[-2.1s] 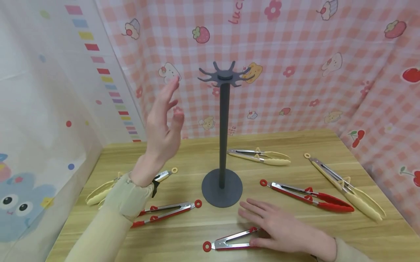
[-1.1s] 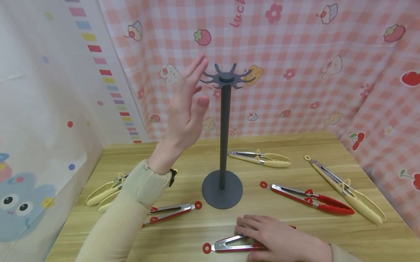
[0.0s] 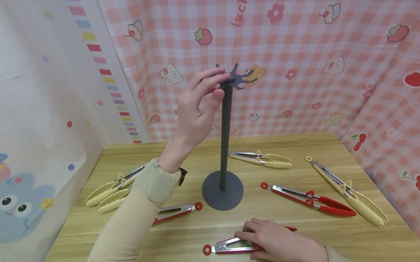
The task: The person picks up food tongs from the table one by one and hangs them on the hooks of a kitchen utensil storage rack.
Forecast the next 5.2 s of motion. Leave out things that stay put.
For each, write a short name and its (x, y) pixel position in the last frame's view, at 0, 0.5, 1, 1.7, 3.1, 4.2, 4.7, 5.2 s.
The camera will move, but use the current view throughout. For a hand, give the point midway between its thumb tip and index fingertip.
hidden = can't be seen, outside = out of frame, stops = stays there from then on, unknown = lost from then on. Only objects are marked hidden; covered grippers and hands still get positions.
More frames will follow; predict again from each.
red and steel tongs: (244, 245) (244, 245) (245, 244) (250, 228) (270, 186) (272, 149) (266, 135) (264, 123)
left hand: (226, 86) (224, 87) (217, 86) stops
right hand: (238, 243) (238, 243) (239, 241) (244, 225) (260, 180) (264, 149) (260, 135) (259, 124)

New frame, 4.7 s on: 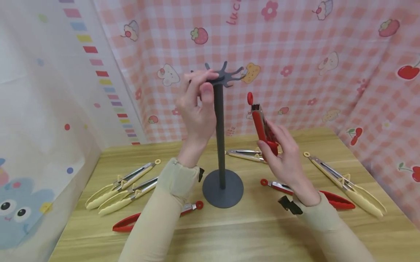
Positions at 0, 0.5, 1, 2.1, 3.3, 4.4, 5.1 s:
red and steel tongs: (264, 131) (261, 119) (260, 112) (258, 107) (251, 110) (240, 116) (235, 116)
right hand: (258, 132) (256, 120) (256, 112) (253, 108) (247, 110) (235, 118) (230, 119)

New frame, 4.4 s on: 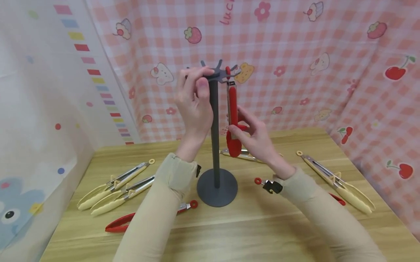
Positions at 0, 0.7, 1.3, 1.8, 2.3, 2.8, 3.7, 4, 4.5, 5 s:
right hand: (229, 117) (224, 118) (223, 120) (227, 120) (229, 126) (240, 130) (266, 144) (269, 147) (271, 155) (276, 165)

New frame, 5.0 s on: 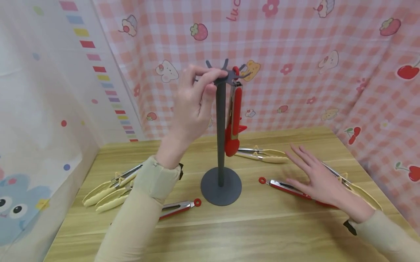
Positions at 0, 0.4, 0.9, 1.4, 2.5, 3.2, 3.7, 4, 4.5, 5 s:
red and steel tongs: (300, 191) (300, 191) (300, 191) (302, 192) (302, 191) (301, 189) (297, 177) (292, 170) (291, 167) (285, 162)
right hand: (281, 165) (284, 174) (285, 183) (287, 187) (290, 187) (289, 184) (287, 174) (285, 168) (284, 165) (278, 162)

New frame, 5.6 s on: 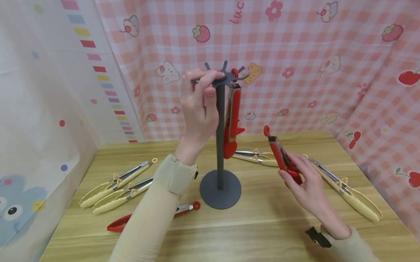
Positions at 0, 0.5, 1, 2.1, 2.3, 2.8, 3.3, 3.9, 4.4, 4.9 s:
red and steel tongs: (285, 162) (279, 155) (274, 147) (268, 132) (267, 129) (264, 123) (262, 120) (261, 119) (257, 120) (256, 121)
right hand: (278, 160) (273, 156) (268, 150) (263, 137) (262, 134) (260, 129) (258, 126) (257, 125) (254, 127) (254, 128)

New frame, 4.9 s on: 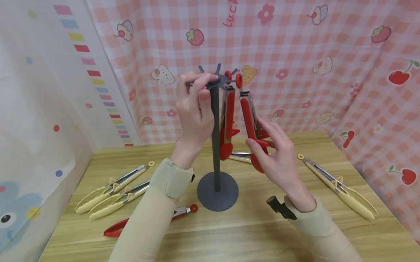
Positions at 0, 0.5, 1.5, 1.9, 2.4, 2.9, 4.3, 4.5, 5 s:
red and steel tongs: (251, 122) (249, 123) (244, 127) (241, 129) (233, 128) (230, 127) stops
right hand: (248, 129) (246, 130) (242, 133) (237, 136) (229, 137) (225, 137) (226, 136) stops

